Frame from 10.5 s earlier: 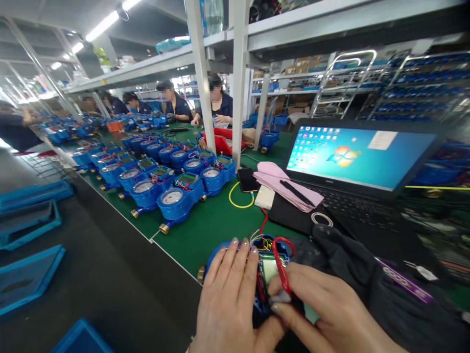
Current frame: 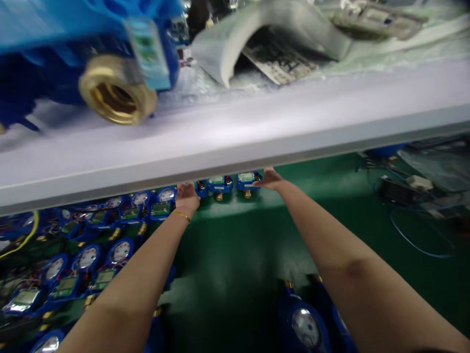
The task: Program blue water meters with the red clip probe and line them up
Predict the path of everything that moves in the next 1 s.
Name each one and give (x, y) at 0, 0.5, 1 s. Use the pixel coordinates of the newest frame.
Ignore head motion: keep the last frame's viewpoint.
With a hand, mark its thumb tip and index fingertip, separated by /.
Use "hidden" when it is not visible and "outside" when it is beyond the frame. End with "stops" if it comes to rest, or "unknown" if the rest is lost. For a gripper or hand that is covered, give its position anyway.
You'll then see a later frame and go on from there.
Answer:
blue water meter: (303, 326) (304, 341) (269, 341)
blue water meter: (341, 329) (360, 343) (317, 316)
left hand: (201, 195)/(193, 179) outside outside
right hand: (250, 176)/(254, 167) outside/(376, 345) (340, 328)/(331, 315)

